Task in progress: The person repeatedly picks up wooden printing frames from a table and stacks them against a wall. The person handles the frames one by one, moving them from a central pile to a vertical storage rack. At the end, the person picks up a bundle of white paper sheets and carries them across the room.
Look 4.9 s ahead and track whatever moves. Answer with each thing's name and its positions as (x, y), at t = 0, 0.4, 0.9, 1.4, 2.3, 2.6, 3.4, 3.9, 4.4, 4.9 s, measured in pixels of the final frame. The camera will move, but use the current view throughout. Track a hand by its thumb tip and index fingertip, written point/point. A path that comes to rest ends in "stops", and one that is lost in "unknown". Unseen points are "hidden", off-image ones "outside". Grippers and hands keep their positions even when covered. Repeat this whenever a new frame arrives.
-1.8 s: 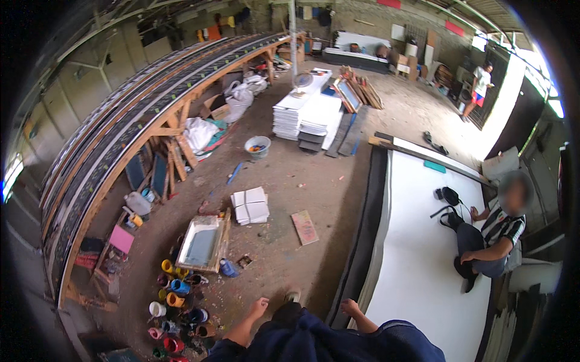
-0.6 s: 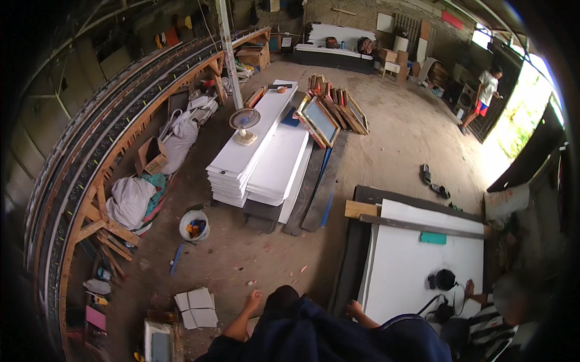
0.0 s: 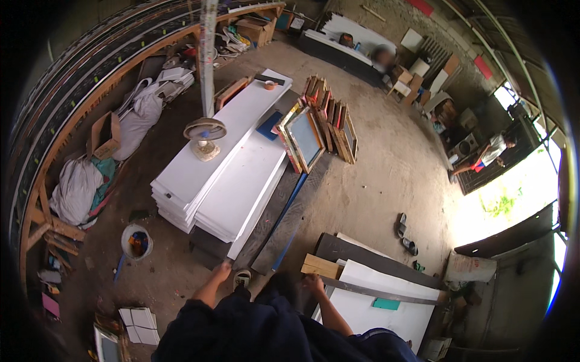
yellow wooden frame with teal screen: (289, 132) (289, 132) (289, 132) (292, 125) (313, 129) (320, 127) (312, 214) (301, 348) outside outside
worn wooden frame with light blue screen: (305, 138) (305, 138) (305, 138) (308, 135) (322, 135) (331, 134) (307, 153) (244, 303) outside outside
left hand: (229, 268)/(227, 266) (274, 211)/(273, 209) (280, 165)/(277, 163) (286, 125)/(282, 125) (318, 135)/(309, 129) (326, 134)/(317, 129) (318, 215)/(306, 229) (295, 361)/outside outside unknown
right hand: (305, 280)/(305, 277) (323, 266)/(321, 269) (339, 166)/(338, 169) (297, 130)/(303, 131) (319, 134)/(324, 137) (335, 134)/(336, 134) (325, 150)/(306, 144) (241, 293)/(216, 291) outside outside

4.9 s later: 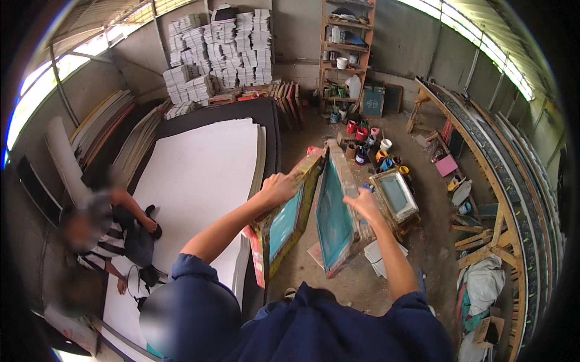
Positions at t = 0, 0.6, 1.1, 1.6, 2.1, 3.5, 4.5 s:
yellow wooden frame with teal screen: (285, 218) (289, 108) (295, 82) (306, 76) (306, 82) stops
worn wooden frame with light blue screen: (340, 208) (323, 108) (320, 81) (319, 74) (317, 81) (315, 88) (307, 89)
left hand: (293, 190)/(299, 172) (292, 96)/(294, 89) (299, 74)/(302, 70) (305, 75)/(304, 71) (304, 86)/(301, 83) (303, 94)/(299, 93) (303, 93)/(301, 90)
right hand: (344, 201)/(352, 197) (324, 104)/(336, 95) (322, 78)/(330, 72) (319, 75)/(324, 72) (316, 88)/(320, 86) (314, 95)/(318, 92) (306, 95)/(310, 94)

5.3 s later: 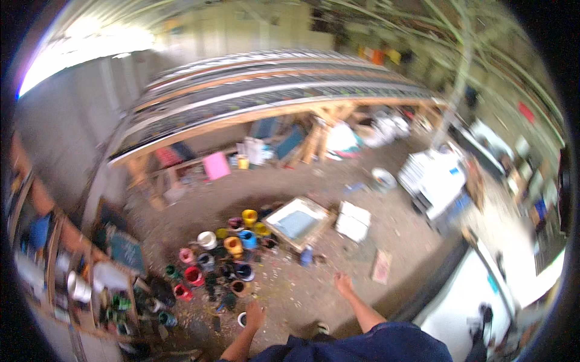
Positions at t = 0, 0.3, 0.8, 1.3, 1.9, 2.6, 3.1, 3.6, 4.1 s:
left hand: (266, 306)/(256, 298) (346, 279)/(344, 272) (354, 270)/(350, 268) (423, 238)/(420, 236) (430, 218)/(427, 218) (464, 191)/(462, 191) (467, 183)/(465, 183) (479, 183)/(478, 183) (480, 185)/(479, 182)
right hand: (333, 275)/(335, 274) (397, 301)/(396, 302) (419, 306)/(417, 308) (441, 280)/(440, 284) (469, 242)/(468, 245) (474, 229)/(473, 231) (492, 208)/(491, 210) (487, 190)/(487, 191) (482, 189)/(483, 191)

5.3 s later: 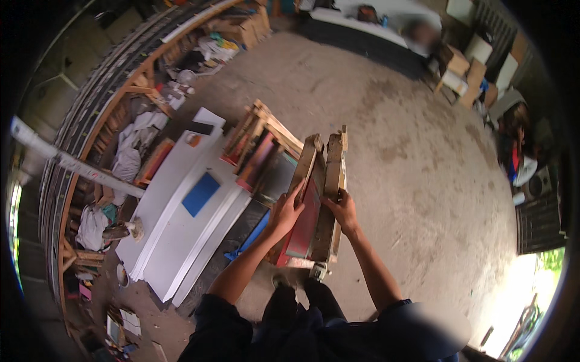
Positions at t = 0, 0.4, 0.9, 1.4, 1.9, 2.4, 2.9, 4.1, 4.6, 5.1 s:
wooden frame with red screen: (302, 206) (188, 288) (150, 349) outside outside outside outside hidden outside outside
wooden frame with dark grey screen: (332, 201) (233, 246) (147, 313) (114, 342) outside outside outside hidden hidden outside
left hand: (302, 206)/(301, 179) (187, 278)/(174, 256) (129, 331)/(123, 325) outside outside outside outside unknown
right hand: (323, 200)/(332, 192) (222, 262)/(224, 241) (138, 307)/(137, 296) (118, 347)/(115, 342) outside outside outside unknown

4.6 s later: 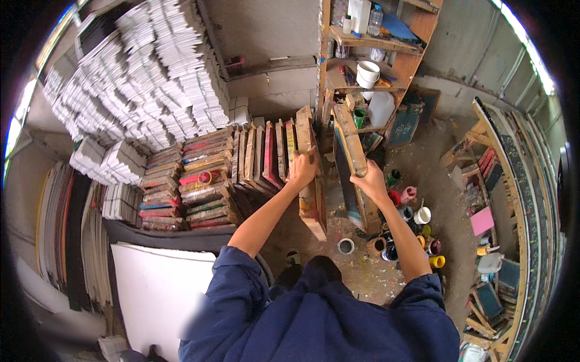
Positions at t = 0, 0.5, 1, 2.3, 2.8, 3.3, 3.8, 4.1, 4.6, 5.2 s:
wooden frame with red screen: (310, 176) (311, 140) (310, 145) (317, 138) hidden hidden hidden hidden hidden hidden
wooden frame with dark grey screen: (353, 170) (337, 137) (325, 144) (326, 138) hidden hidden hidden hidden hidden hidden
left hand: (313, 164)/(313, 146) (313, 147)/(313, 134) (314, 153)/(313, 142) (346, 169)/(351, 158) (366, 280)/(375, 275) (352, 334)/(354, 333) outside outside outside outside
right hand: (353, 176)/(359, 164) (334, 153)/(342, 147) (323, 164)/(332, 154) (366, 197)/(370, 195) (327, 354)/(326, 352) (281, 361)/(278, 359) outside outside outside outside

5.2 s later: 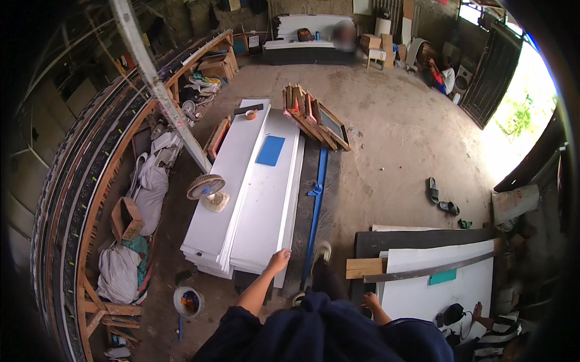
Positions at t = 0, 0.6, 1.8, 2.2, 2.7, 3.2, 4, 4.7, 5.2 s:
wooden frame with pink screen: (309, 110) (309, 110) (309, 110) (307, 112) (326, 104) (337, 103) (352, 109) (386, 200) (388, 282)
wooden frame with green-edged grey screen: (332, 126) (332, 126) (332, 126) (329, 126) (346, 123) (358, 118) (341, 91) (323, 179) (295, 296)
left hand: (289, 257)/(289, 253) (285, 201)/(285, 199) (308, 115)/(304, 110) (308, 118)/(305, 112) (330, 110)/(324, 104) (341, 106)/(334, 101) (357, 106)/(345, 99) (383, 210)/(375, 223) (388, 303)/(389, 331)
right hand: (364, 296)/(363, 295) (370, 204)/(370, 208) (319, 121)/(322, 119) (316, 122)/(321, 118) (345, 113)/(347, 113) (360, 107)/(362, 107) (354, 83)/(344, 81) (327, 161)/(314, 169) (309, 282)/(293, 294)

